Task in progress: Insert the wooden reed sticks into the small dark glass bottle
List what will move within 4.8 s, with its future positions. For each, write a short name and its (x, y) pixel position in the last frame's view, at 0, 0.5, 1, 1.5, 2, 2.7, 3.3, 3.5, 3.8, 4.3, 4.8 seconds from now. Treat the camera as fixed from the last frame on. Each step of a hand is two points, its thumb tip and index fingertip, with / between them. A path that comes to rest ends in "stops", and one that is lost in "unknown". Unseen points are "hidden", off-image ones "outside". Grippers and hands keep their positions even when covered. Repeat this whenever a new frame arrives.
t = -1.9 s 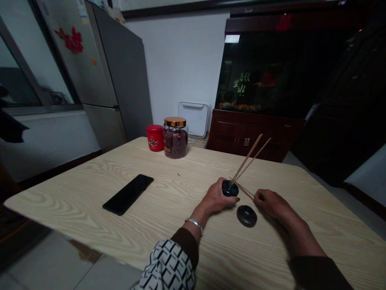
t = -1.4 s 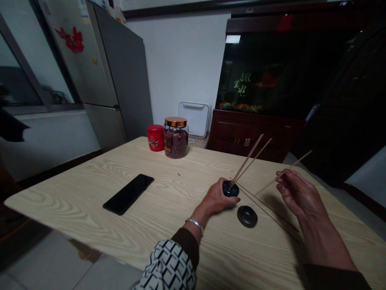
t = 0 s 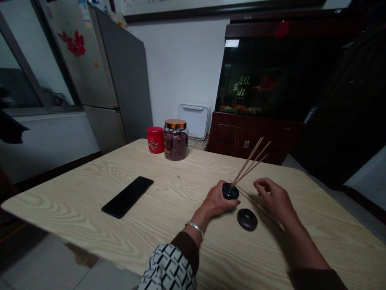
wooden reed stick: (261, 205) (263, 206) (288, 171) (291, 166) (264, 165) (254, 163) (254, 163) (254, 163) (254, 163) hidden hidden
wooden reed stick: (266, 216) (266, 216) (266, 216) (266, 216) (263, 213) (259, 209) (273, 178) (280, 172) (279, 169) (246, 166) hidden
left hand: (240, 204)/(231, 188) (240, 203)/(231, 188) (240, 203)/(230, 187) (240, 203)/(231, 187) (240, 203)/(230, 187) (240, 203)/(230, 187) (240, 203)/(230, 187) (240, 203)/(230, 187) (240, 203)/(230, 186) (239, 203)/(230, 187) (236, 208)/(217, 170)
right hand: (255, 186)/(254, 187) (260, 200)/(261, 205) (282, 177)/(282, 171) (270, 173)/(271, 171) (244, 180)/(243, 180) (257, 205)/(258, 209) (273, 179)/(273, 174) (273, 175)/(275, 173) (266, 175)/(266, 173) (236, 183)/(235, 182) (227, 189)/(231, 181)

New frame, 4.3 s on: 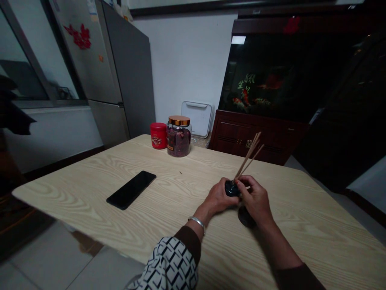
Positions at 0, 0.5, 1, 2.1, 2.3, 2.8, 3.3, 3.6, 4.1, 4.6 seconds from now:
small dark glass bottle: (232, 189) (232, 186) (231, 172) (247, 177) (247, 177) (247, 177) (234, 179) (227, 180) (227, 183) (226, 184)
bunch of wooden reed sticks: (249, 158) (251, 155) (246, 144) (270, 140) (270, 140) (270, 140) (258, 142) (250, 143) (265, 186) (255, 201)
left hand: (240, 200)/(232, 185) (237, 205)/(220, 168) (230, 192)/(223, 174) (265, 193)/(249, 104) (275, 191)/(257, 107) (229, 175)/(226, 168) (229, 188)/(219, 168) (233, 192)/(228, 178) (235, 195)/(226, 179) (235, 196)/(227, 181)
right hand: (239, 180)/(238, 180) (230, 186)/(233, 178) (231, 173)/(234, 166) outside outside/(373, 118) (250, 175)/(248, 169) unknown

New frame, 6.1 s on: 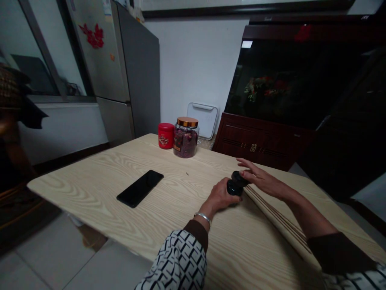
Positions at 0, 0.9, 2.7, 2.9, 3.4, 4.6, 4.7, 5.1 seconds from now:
small dark glass bottle: (234, 188) (233, 187) (233, 188) (234, 191) (302, 255) (235, 188) stops
round dark bottle cap: (239, 178) (238, 178) (238, 178) (238, 180) (306, 221) (243, 179) (240, 178) (237, 175)
right hand: (239, 174)/(235, 161) (240, 188)/(238, 162) (232, 181)/(236, 174) (239, 183)/(242, 173) outside (235, 174)/(245, 174) (229, 175)/(242, 176) (227, 175)/(240, 177)

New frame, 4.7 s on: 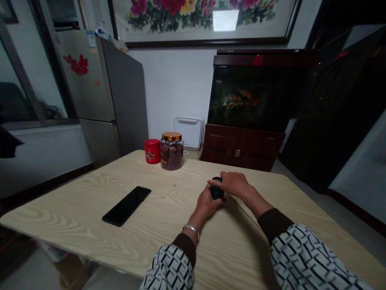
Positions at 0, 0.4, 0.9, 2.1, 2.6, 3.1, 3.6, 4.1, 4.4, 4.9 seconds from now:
right hand: (210, 181)/(223, 180) (209, 180)/(222, 181) (215, 186)/(216, 180) (216, 188)/(211, 174) (215, 186)/(213, 173) (214, 186)/(215, 176) (214, 186)/(217, 180) (219, 193)/(208, 178) (214, 185)/(216, 178) (222, 188)/(210, 182)

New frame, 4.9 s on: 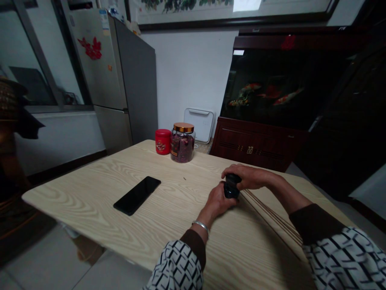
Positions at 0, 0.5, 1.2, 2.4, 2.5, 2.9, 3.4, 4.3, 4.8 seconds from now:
round dark bottle cap: (233, 179) (248, 181) (234, 220) stops
wooden reed stick: hidden hidden (271, 224) (268, 174) (273, 162) (262, 155) (247, 161) stops
wooden reed stick: hidden hidden hidden hidden hidden hidden hidden (260, 200) (269, 182)
right hand: (239, 187)/(224, 179) (248, 181)/(244, 171) (239, 229)/(244, 217) (267, 178)/(265, 176) (266, 169)/(265, 166) (251, 165)/(251, 162) (238, 175)/(237, 175) (258, 200)/(259, 200) unknown

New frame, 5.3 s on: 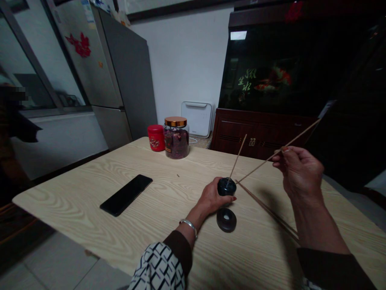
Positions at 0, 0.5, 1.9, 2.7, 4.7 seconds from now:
wooden reed stick: (279, 151) (248, 154) (237, 157) stops
right hand: (281, 147)/(284, 150) (245, 157)/(248, 159) (254, 196)/(255, 197) (254, 195)/(255, 196) (253, 200)/(253, 199)

